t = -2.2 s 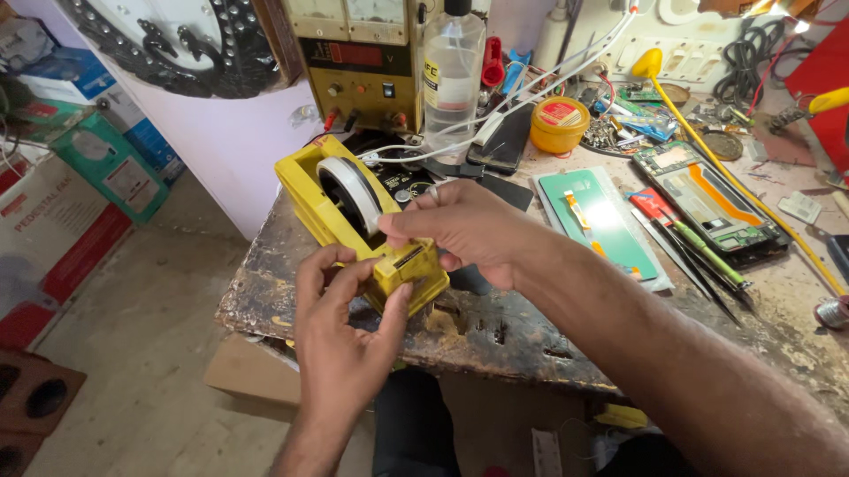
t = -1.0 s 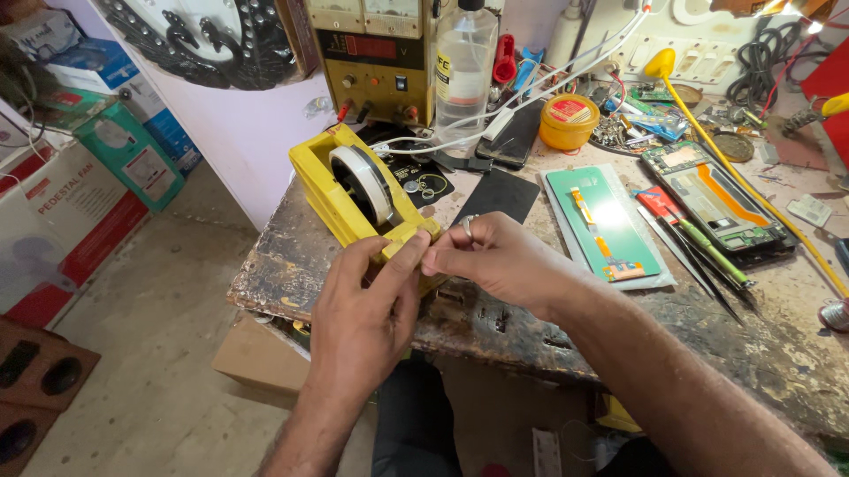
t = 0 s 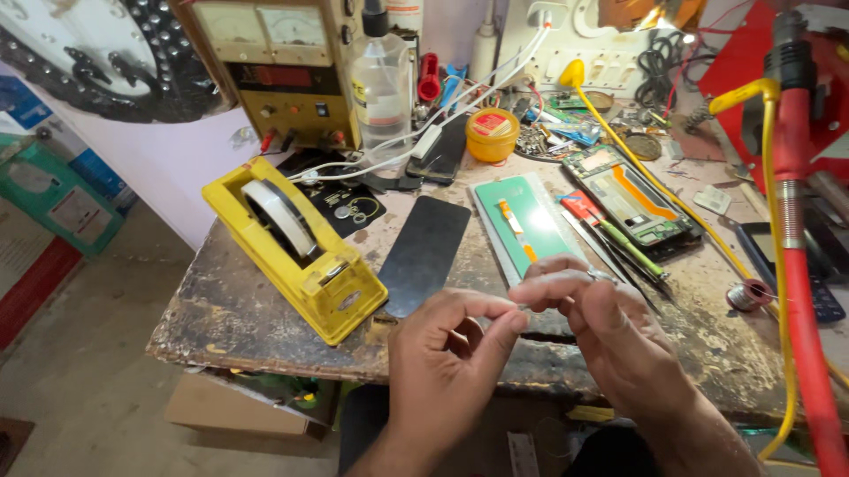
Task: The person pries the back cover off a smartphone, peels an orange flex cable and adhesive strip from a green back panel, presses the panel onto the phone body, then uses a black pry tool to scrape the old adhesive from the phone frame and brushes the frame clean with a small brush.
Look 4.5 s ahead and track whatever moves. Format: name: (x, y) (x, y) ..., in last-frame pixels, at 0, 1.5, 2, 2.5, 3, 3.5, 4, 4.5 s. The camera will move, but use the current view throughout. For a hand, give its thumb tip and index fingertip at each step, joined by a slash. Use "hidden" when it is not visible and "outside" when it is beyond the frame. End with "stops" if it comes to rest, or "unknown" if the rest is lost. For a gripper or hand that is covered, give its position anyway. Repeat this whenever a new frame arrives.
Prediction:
green phone display panel with orange flex cable: (523, 228) (530, 251) (520, 250) (511, 210) (558, 182) (556, 186) stops
strip of clear adhesive tape: (520, 309) (604, 289) (604, 286) (604, 283) (626, 221) (590, 114) (578, 111) (583, 121)
left hand: (519, 318)/(509, 310) (487, 278)/(577, 239) (478, 276)/(540, 234) (515, 225)/(544, 213) (564, 171)/(574, 142) (553, 134)/(574, 124) (548, 105)/(566, 106) (571, 96)/(568, 106)
right hand: (606, 287)/(526, 300) (629, 289)/(618, 283) (627, 293)/(614, 288) (628, 291)/(615, 287) (645, 219)/(639, 224) (616, 113)/(615, 111) (606, 108)/(609, 104) (613, 120)/(612, 100)

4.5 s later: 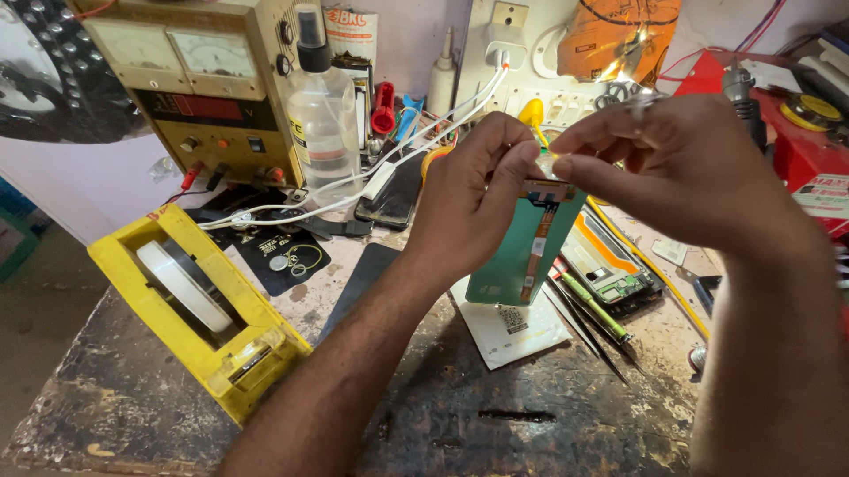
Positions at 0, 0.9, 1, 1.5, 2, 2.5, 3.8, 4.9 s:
left hand: (533, 146)/(530, 154) (520, 149)/(515, 159) (519, 149)/(515, 159) (516, 151)/(512, 160) (514, 153)/(522, 162) (514, 149)/(512, 155) (512, 156)/(508, 162) (512, 159)/(507, 163)
right hand: (575, 170)/(573, 148) (589, 160)/(578, 159) (594, 157)/(577, 158) (579, 166)/(569, 158) (575, 160)/(567, 157) (573, 162)/(566, 159) (575, 170)/(569, 170) (574, 170)/(568, 170)

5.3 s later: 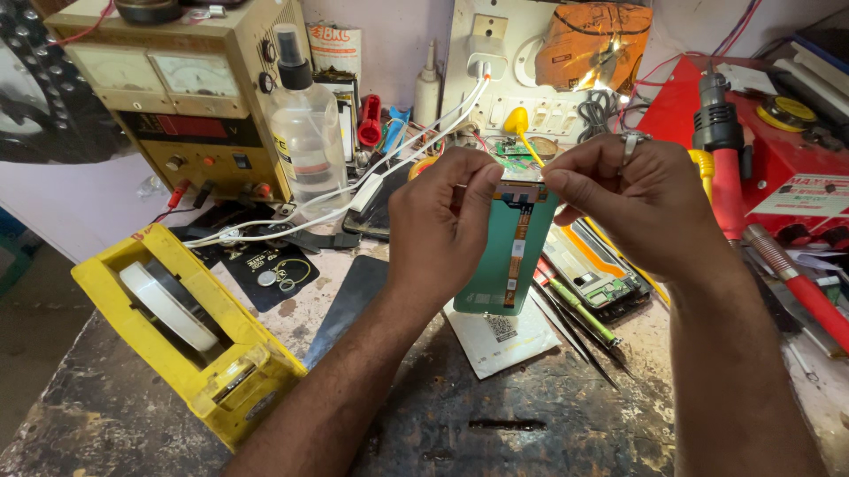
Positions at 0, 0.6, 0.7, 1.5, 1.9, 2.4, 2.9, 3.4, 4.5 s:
green phone display panel with orange flex cable: (504, 249) (503, 251) (504, 251) (504, 251) (504, 251) (504, 251) (505, 251) (508, 250) (502, 276)
left hand: (495, 168)/(491, 172) (495, 166)/(490, 172) (495, 168)/(490, 173) (494, 169)/(489, 172) (495, 170)/(490, 173) (494, 173)/(489, 174) (495, 176)/(492, 174) (497, 185)/(502, 181) (524, 222)/(531, 203)
right hand: (555, 178)/(549, 177) (557, 176)/(553, 178) (558, 178)/(553, 180) (555, 179)/(551, 181) (558, 182)/(552, 185) (556, 183)/(550, 184) (559, 190)/(554, 190) (567, 196)/(551, 180) (548, 221)/(527, 177)

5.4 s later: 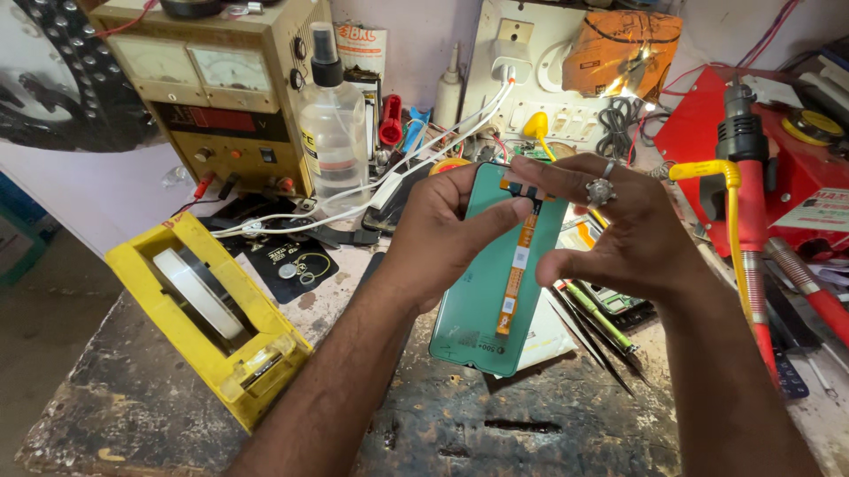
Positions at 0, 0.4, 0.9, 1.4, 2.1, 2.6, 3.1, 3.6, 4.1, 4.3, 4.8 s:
green phone display panel with orange flex cable: (497, 270) (490, 264) (510, 239) (500, 241) (506, 259) (510, 197) (523, 196) (529, 195) (530, 195) (499, 172) (514, 236)
left hand: (521, 206)/(525, 190) (509, 201)/(514, 182) (528, 206)/(527, 188) (510, 183)/(516, 184) (491, 173)/(516, 179) (525, 199)/(527, 166) (511, 207)/(524, 173) (518, 210)/(529, 175) (524, 209)/(530, 176) (502, 184)/(496, 149) (482, 169)/(493, 161)
right hand: (540, 282)/(526, 171) (530, 296)/(508, 174) (547, 185)/(560, 139) (542, 187)/(556, 138) (556, 179)/(560, 128) (565, 187)/(564, 148) (527, 206)/(543, 131) (546, 205)/(551, 126) (581, 179)/(583, 119) (564, 171)/(559, 126) (525, 215)/(504, 200)

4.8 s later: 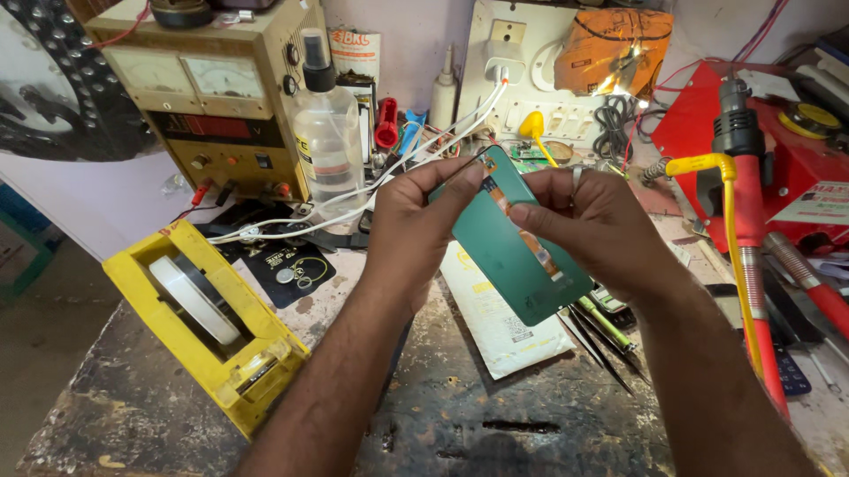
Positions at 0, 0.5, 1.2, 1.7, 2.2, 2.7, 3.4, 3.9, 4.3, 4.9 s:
green phone display panel with orange flex cable: (511, 236) (502, 184) (550, 244) (546, 225) (517, 216) (509, 220) (523, 247) (497, 299) (503, 303) (503, 303)
left hand: (477, 170)/(488, 162) (418, 151)/(423, 148) (532, 258)/(540, 233) (525, 238)/(532, 224) (497, 210)/(513, 200) (480, 187)/(501, 210) (428, 183)/(442, 171) (430, 189)/(447, 183) (491, 229)/(499, 224) (476, 209)/(485, 199)
right hand: (521, 214)/(500, 200) (576, 207)/(575, 145) (579, 158)/(588, 130) (579, 155)/(563, 142) (537, 199)/(520, 165) (526, 215)/(511, 181) (528, 234)/(520, 195) (496, 286)/(512, 265) (573, 266)/(593, 263) (555, 276)/(563, 272)

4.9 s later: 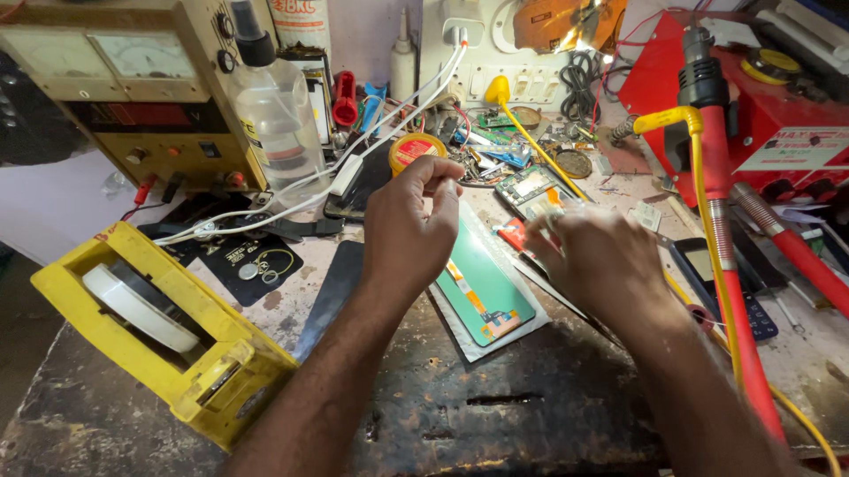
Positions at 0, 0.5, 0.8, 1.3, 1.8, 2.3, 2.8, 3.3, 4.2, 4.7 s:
left hand: (446, 184)/(455, 172) (453, 182)/(458, 172) (493, 195)/(496, 189) (491, 194)/(495, 202) (492, 203)/(497, 214) (495, 213)/(508, 208) (426, 193)/(443, 203) (535, 474)/(556, 474) (493, 307)/(414, 219) (499, 307)/(420, 214)
right hand: (532, 245)/(539, 241) (501, 226)/(507, 217) (526, 189)/(523, 182) (516, 209)/(506, 190) (520, 212)/(512, 194) (540, 196)/(529, 186) (504, 218)/(496, 209) (513, 207)/(504, 200) (480, 223)/(467, 205) (467, 220)/(477, 211)

